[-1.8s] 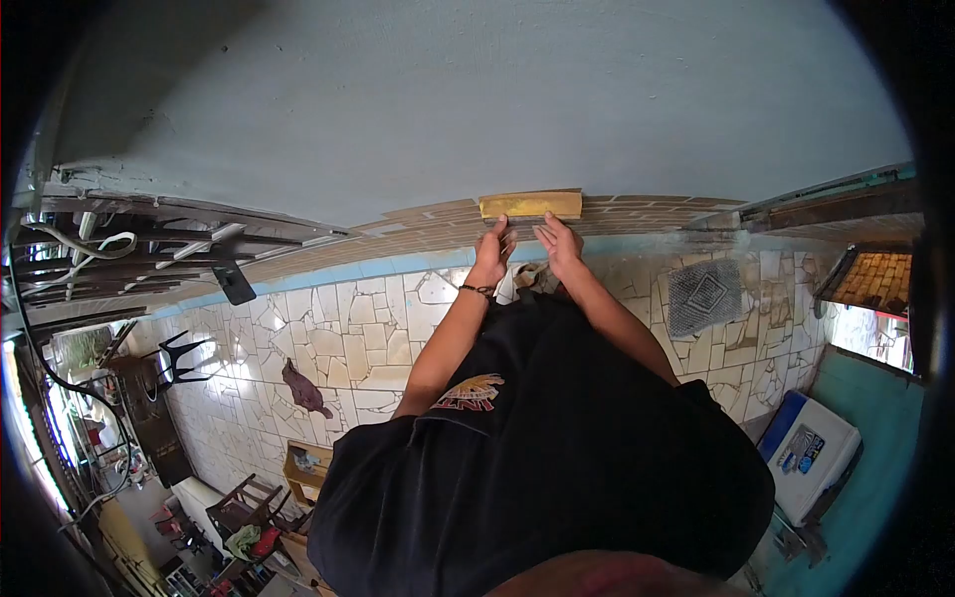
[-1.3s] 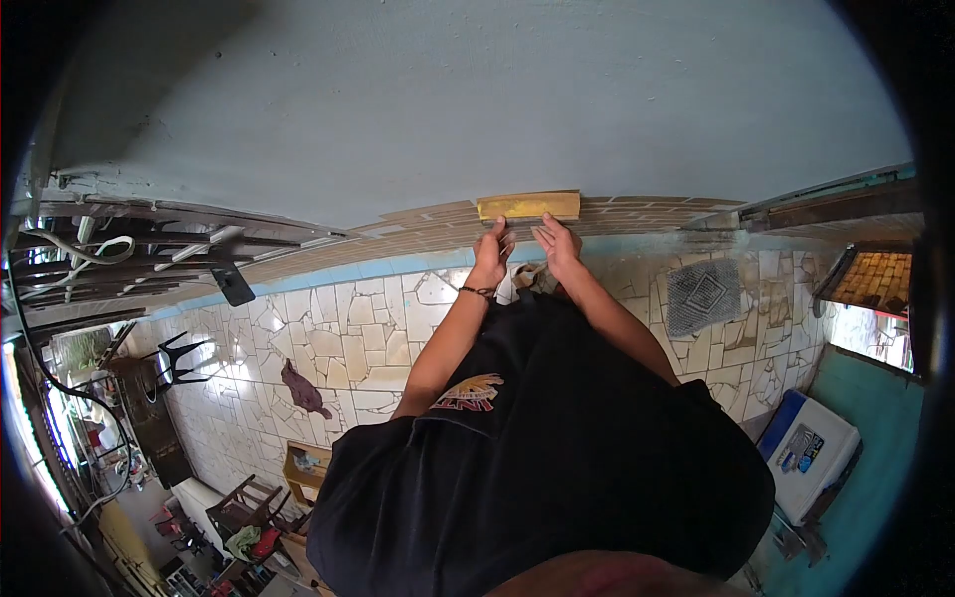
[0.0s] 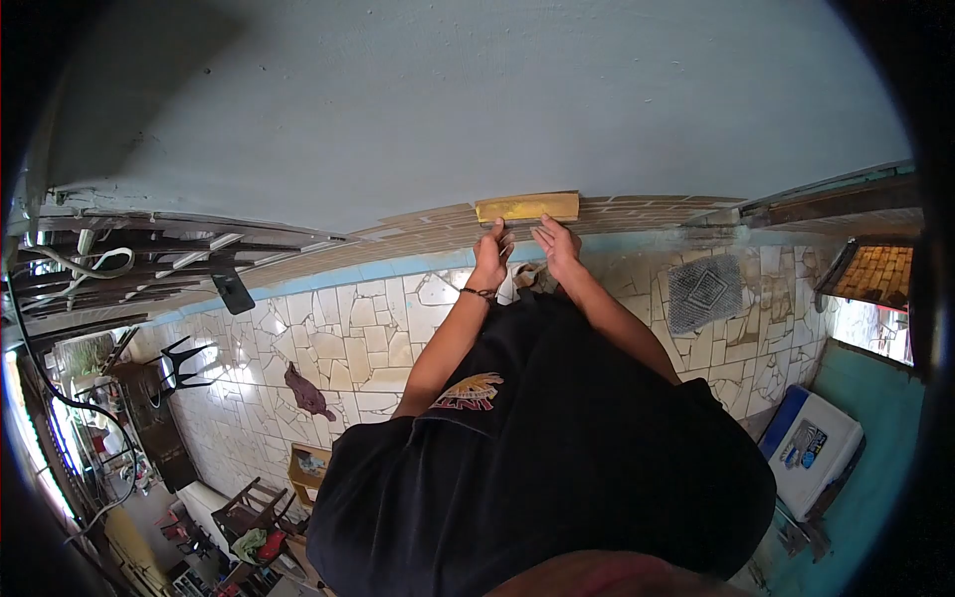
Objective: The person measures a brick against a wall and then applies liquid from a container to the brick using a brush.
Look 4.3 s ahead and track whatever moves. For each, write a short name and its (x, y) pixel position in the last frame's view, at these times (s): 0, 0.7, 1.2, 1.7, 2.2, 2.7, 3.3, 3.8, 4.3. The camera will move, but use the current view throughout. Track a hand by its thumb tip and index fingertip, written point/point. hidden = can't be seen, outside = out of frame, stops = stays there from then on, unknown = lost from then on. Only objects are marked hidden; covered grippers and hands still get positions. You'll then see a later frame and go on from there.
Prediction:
left hand: (498, 220)/(504, 225) (499, 219)/(506, 225) (499, 217)/(504, 223) (497, 207)/(504, 216) (499, 201)/(501, 214) (500, 206)/(510, 213) (512, 205)/(510, 216) (505, 205)/(510, 212) (496, 209)/(504, 219)
right hand: (544, 216)/(543, 218) (546, 215)/(544, 217) (545, 213)/(544, 214) (544, 205)/(544, 204) (545, 198)/(545, 196) (555, 200)/(548, 204) (559, 200)/(552, 204) (556, 198)/(553, 201) (551, 207)/(552, 207)

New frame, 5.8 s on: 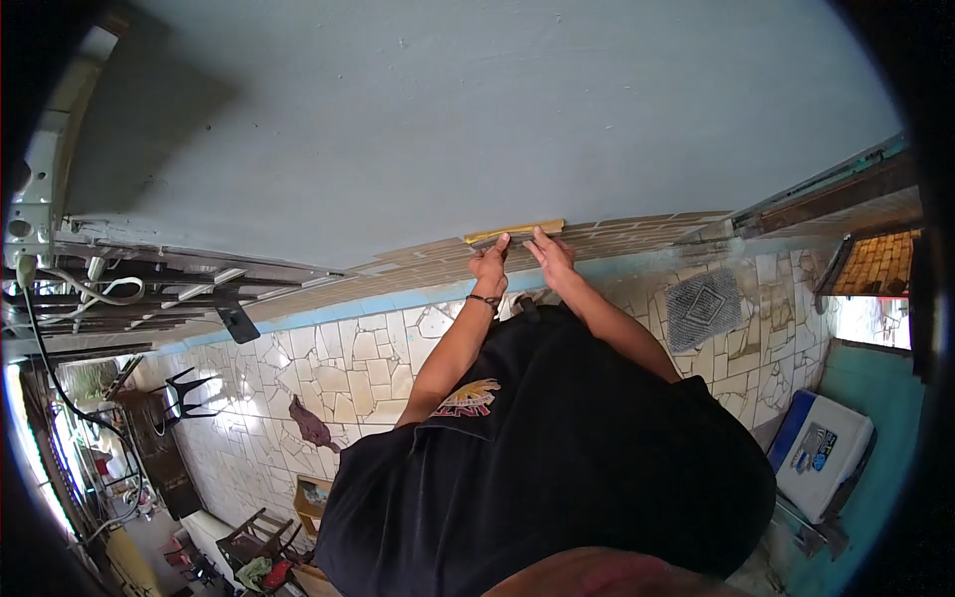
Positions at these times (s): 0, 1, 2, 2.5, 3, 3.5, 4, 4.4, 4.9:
yellow brick-shaped sponge stamp: (515, 233) (525, 310) (526, 495) (638, 473) (687, 442) (672, 321) (623, 249) (617, 237) (615, 229)
left hand: (506, 234)/(493, 242) (506, 324)/(511, 320) (514, 485)/(531, 474) (614, 479)/(619, 475) (656, 458)/(661, 449) (639, 329)/(640, 331) (601, 258)/(600, 259) (594, 246)/(594, 249) (592, 238)/(593, 241)
right hand: (538, 229)/(538, 230) (549, 316)/(549, 314) (551, 507)/(526, 507) (643, 503)/(647, 483) (680, 463)/(696, 445) (682, 338)/(681, 333) (646, 257)/(641, 259) (640, 243)/(633, 244) (638, 233)/(632, 237)

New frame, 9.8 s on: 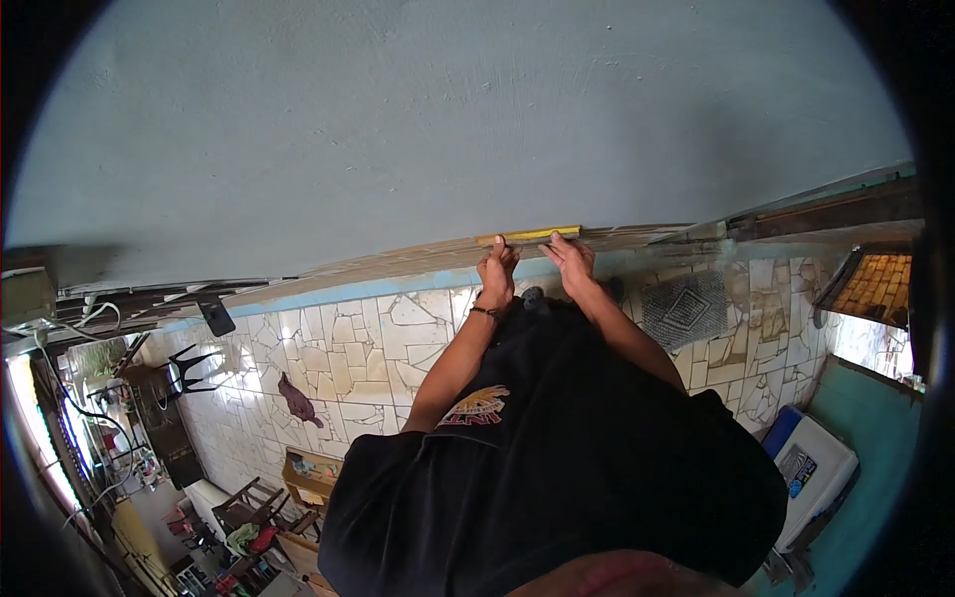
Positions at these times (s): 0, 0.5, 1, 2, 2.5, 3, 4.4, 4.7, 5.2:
left hand: (497, 238)/(501, 252) (495, 238)/(501, 250) (517, 242)/(516, 249) (514, 239)/(519, 249) (507, 242)/(507, 251) (506, 241)/(506, 251) (492, 241)/(498, 247) stops

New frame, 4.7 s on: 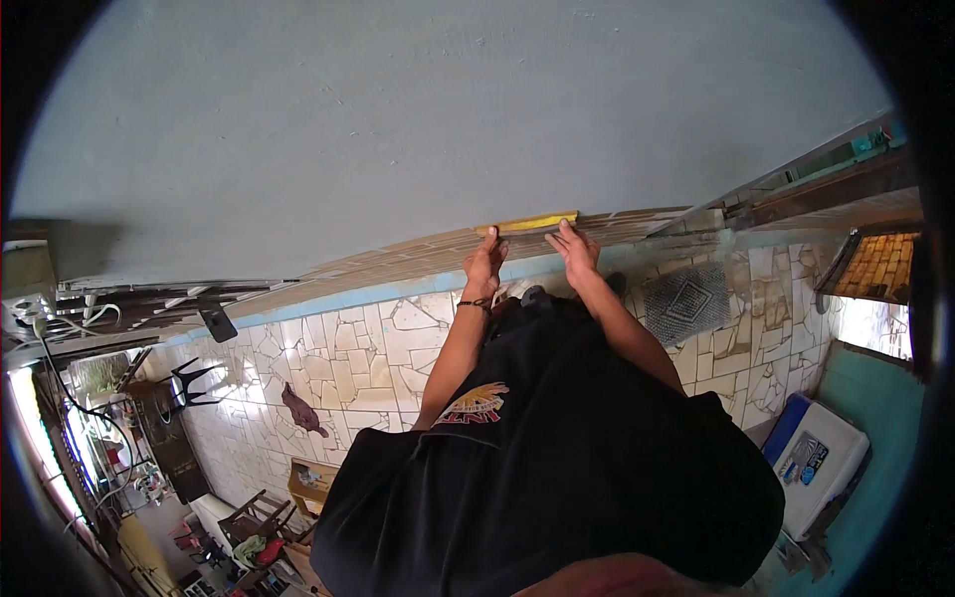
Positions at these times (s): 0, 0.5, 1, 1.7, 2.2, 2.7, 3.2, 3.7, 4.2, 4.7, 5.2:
left hand: (492, 231)/(497, 236) (494, 230)/(505, 237) (521, 232)/(515, 237) (519, 235)/(518, 228) (517, 230)/(515, 234) (518, 227)/(513, 233) (514, 228)/(510, 238) (504, 232)/(503, 241) stops
right hand: (564, 222)/(560, 225) (563, 222)/(562, 225) (545, 230)/(545, 228) (542, 232)/(542, 231) (545, 229)/(544, 230) (551, 225)/(547, 227) stops

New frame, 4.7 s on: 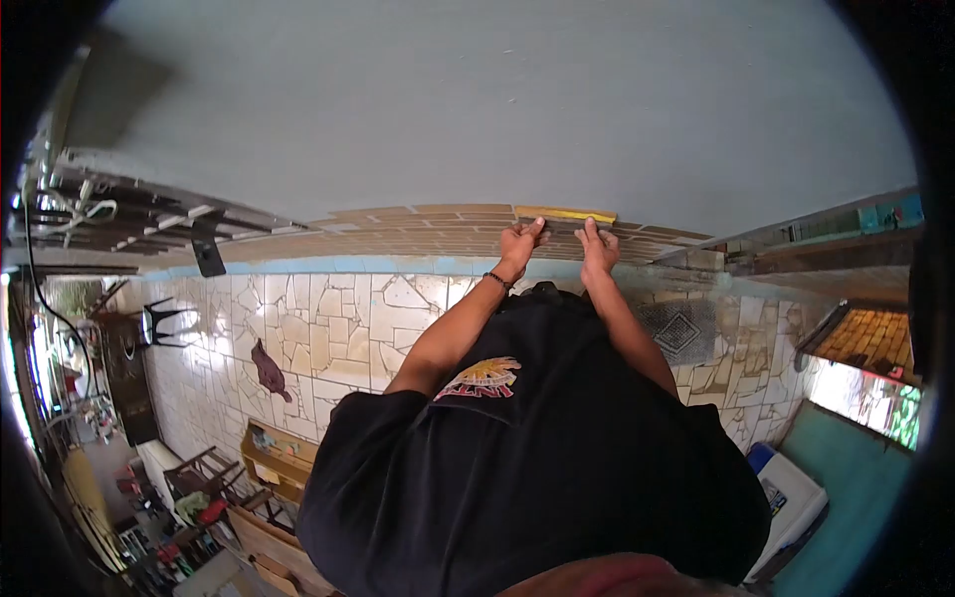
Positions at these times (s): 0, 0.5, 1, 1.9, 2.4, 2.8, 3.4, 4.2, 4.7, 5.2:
left hand: (541, 218)/(541, 226) (540, 215)/(539, 228) (541, 214)/(540, 228) (540, 215)/(521, 220) (566, 226)/(532, 222) (570, 221)/(543, 227) (565, 222)/(550, 233) (571, 225)/(559, 232) (565, 226)/(548, 236) (568, 225)/(549, 231)

